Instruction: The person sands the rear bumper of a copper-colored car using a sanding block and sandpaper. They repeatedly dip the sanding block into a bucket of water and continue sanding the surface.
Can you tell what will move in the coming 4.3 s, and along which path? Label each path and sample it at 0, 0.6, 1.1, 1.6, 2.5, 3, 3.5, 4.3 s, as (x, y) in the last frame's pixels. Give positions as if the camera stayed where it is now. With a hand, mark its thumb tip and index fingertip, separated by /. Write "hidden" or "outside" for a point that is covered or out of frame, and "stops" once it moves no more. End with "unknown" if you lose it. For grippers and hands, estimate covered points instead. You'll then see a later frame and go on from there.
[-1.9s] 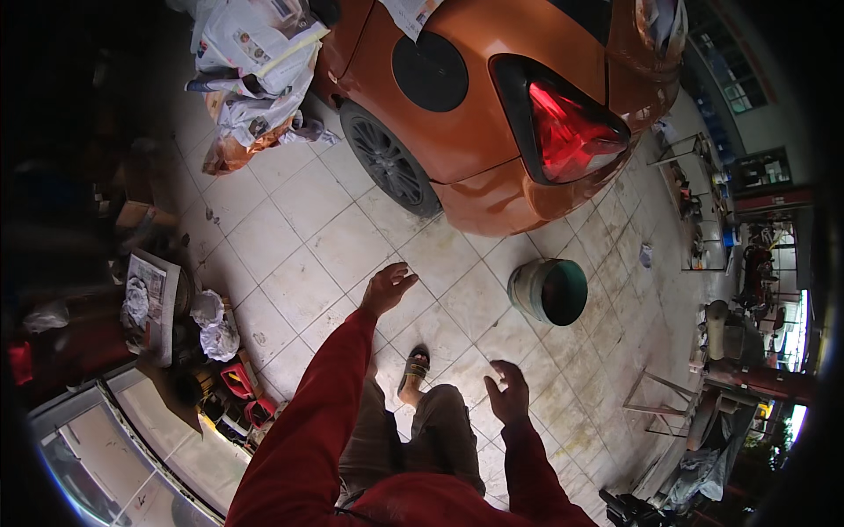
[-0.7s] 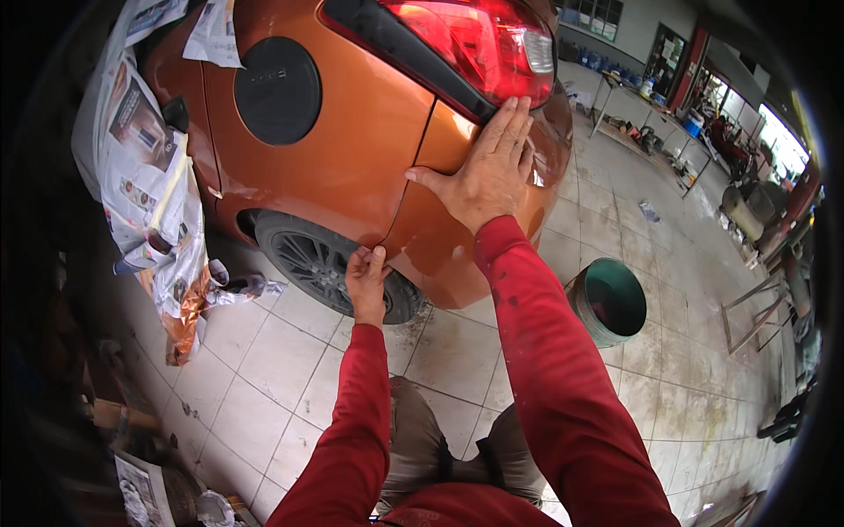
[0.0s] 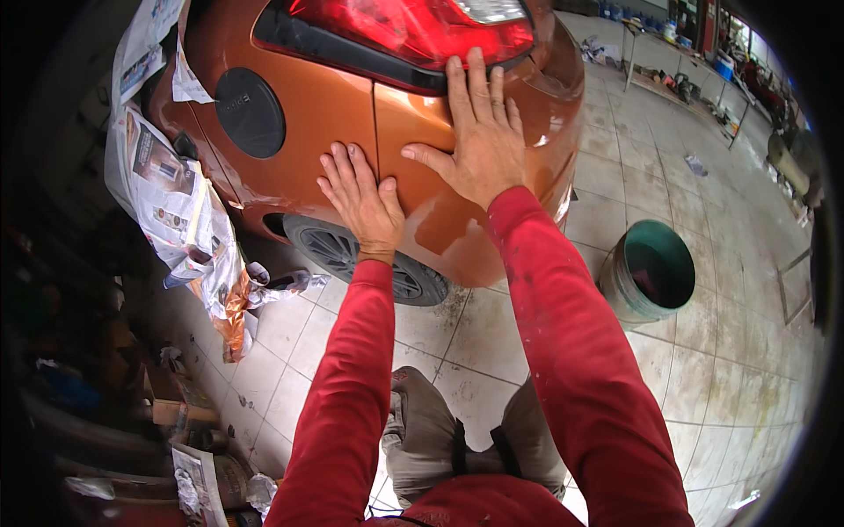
green bucket: (648, 271) (648, 271) (648, 271) (648, 271) (654, 284) (642, 290) (612, 341) (586, 369)
left hand: (393, 173)/(354, 141) (366, 208)/(332, 150) (407, 203)/(358, 170) (388, 202)/(340, 174) (615, 330)/(611, 306) (612, 330)/(609, 322) (567, 398)/(566, 386) (568, 375)/(566, 382)
right hand: (408, 147)/(454, 57) (599, 474)/(600, 478) (646, 370)/(655, 363) (619, 305)/(641, 273) (623, 341)/(632, 334) (618, 341)/(632, 332) (631, 320)/(645, 297) (615, 350)/(618, 336)

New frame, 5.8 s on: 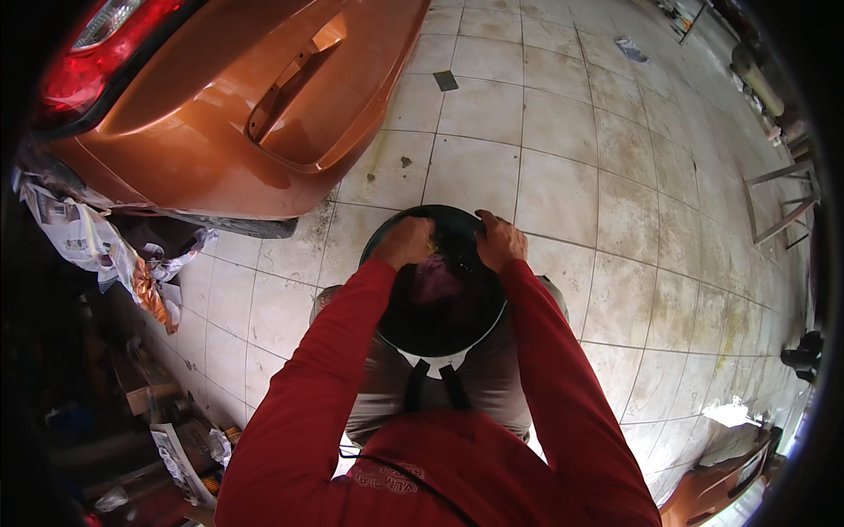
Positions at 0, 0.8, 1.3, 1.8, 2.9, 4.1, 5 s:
flat yellow sanding block: (431, 245) (436, 232) (495, 249) (499, 240) (454, 232) hidden hidden
black folded sandpaper pad: hidden hidden hidden hidden (409, 219) (427, 228) (256, 298)
left hand: (427, 248)/(431, 230) (432, 227)/(431, 216) (455, 263)/(448, 240) (435, 266)/(427, 266) (408, 220)/(408, 192) (405, 231)/(415, 216) (255, 293)/(238, 279)
right hand: (477, 232)/(478, 213) (457, 235)/(453, 224) (488, 241)/(489, 232) (503, 230)/(498, 219) (461, 227)/(447, 215) (411, 265)/(443, 214) (469, 286)/(477, 276)

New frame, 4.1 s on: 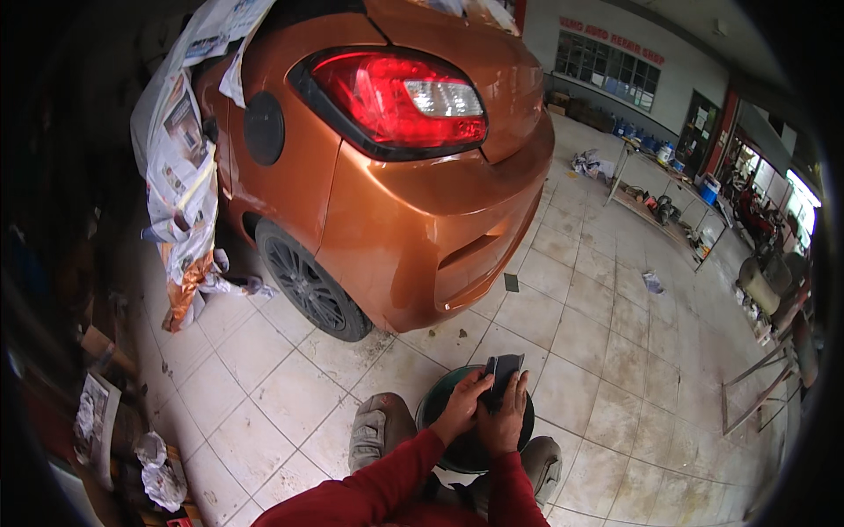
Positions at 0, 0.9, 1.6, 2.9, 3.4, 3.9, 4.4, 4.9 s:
flat yellow sanding block: hidden hidden (382, 207) (387, 194) (394, 215) (393, 192) (377, 195) (353, 245)
black folded sandpaper pad: (502, 379) (329, 369) (375, 219) (379, 206) (386, 226) (385, 204) (368, 210) (351, 259)
left hand: (487, 377)/(495, 370) (334, 365)/(320, 345) (390, 231)/(354, 200) (396, 218)/(374, 184) (403, 236)/(380, 206) (402, 211)/(376, 179) (385, 217)/(357, 186) (366, 259)/(337, 239)
right hand: (479, 401)/(518, 373) (473, 448)/(481, 444) (433, 251)/(458, 163) (437, 258)/(462, 169) (450, 259)/(462, 166) (452, 256)/(462, 164) (447, 261)/(462, 170) (451, 254)/(465, 164)

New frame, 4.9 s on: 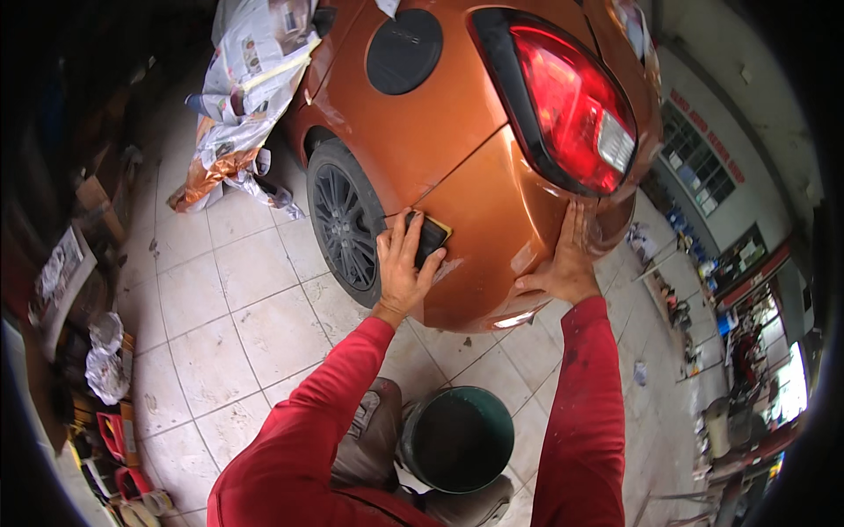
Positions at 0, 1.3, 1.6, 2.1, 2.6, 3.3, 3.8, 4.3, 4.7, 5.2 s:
flat yellow sanding block: (435, 225) (516, 152) (481, 199) (492, 138) (509, 252) hidden hidden hidden hidden hidden
black folded sandpaper pad: (426, 238) (499, 163) (465, 211) (475, 157) (490, 253) (343, 351) (306, 374) (310, 346) (282, 402) (439, 434)
left hand: (441, 247)/(420, 210) (511, 182)/(499, 134) (477, 225)/(467, 184) (492, 172)/(473, 127) (494, 267)/(501, 230) (355, 355)/(346, 321) (316, 367)/(305, 341) (322, 341)/(300, 314) (286, 388)/(268, 372) (443, 433)/(412, 420)
right hand: (522, 281)/(579, 202) (517, 285)/(574, 207) (513, 286)/(570, 206) (505, 283)/(560, 205) (508, 281)/(565, 209) (438, 445)/(446, 445) (469, 260)/(472, 223) (377, 280)/(374, 250) (435, 187)/(410, 157) (521, 64)/(482, 26)

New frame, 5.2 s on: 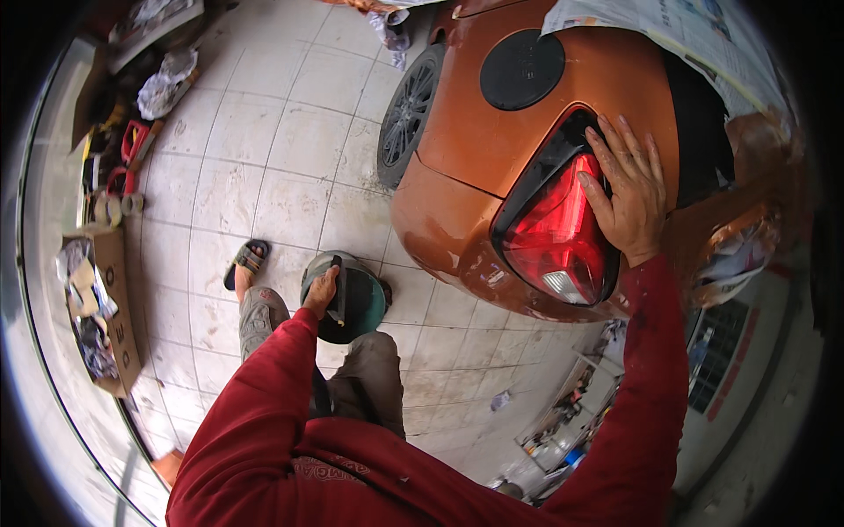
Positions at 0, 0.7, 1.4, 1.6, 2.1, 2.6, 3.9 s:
flat yellow sanding block: hidden hidden (454, 219) (424, 185) (471, 214) (442, 174) (496, 207)
black folded sandpaper pad: (336, 290) (379, 268) (449, 233) (420, 197) (465, 229) (438, 188) (485, 221)
left hand: (339, 292)/(332, 268) (342, 308)/(334, 306) (455, 233)/(427, 211) (436, 204)/(411, 191) (468, 226)/(441, 201) (451, 195)/(425, 174) (486, 221)/(458, 191)
right hand: (577, 182)/(591, 128) (610, 218)/(629, 150) (592, 234)/(610, 168) (589, 230)/(609, 163) (594, 233)/(610, 171) (591, 228)/(602, 169) (586, 238)/(602, 175)

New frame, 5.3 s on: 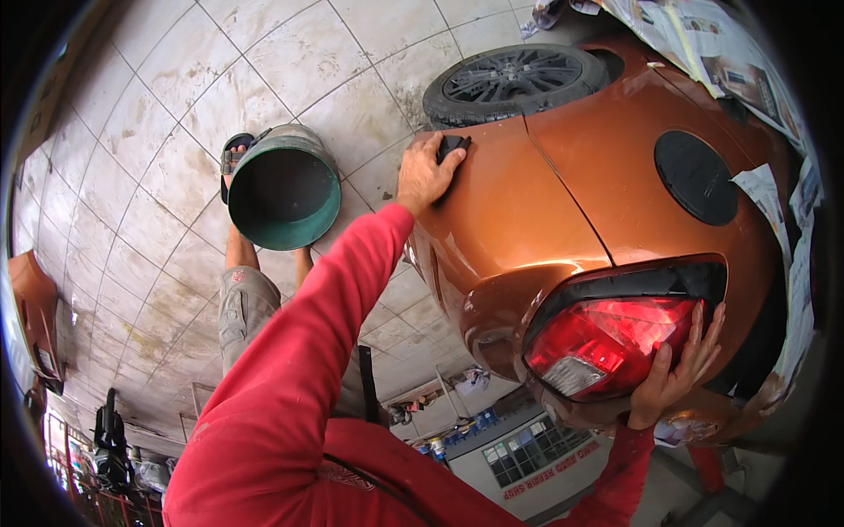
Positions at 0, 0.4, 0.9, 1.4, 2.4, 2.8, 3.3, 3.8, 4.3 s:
flat yellow sanding block: hidden hidden hidden hidden (388, 481) (375, 514) hidden hidden hidden
black folded sandpaper pad: (450, 150) (425, 166) (406, 188) (367, 264) (366, 476) (361, 513) (321, 521) stops
left hand: (468, 167)/(445, 146) (446, 181)/(423, 158) (404, 155)/(427, 171) (368, 194)/(388, 193) (388, 489)/(407, 461) (365, 518)/(393, 493) (324, 526)/(351, 501) stops
right hand: (664, 348)/(699, 308) (670, 347)/(703, 307) (651, 338)/(694, 304) (405, 327)/(451, 300) (386, 487)/(386, 477) (346, 522)/(359, 519) outside outside/(342, 525) (314, 523)/(338, 523)

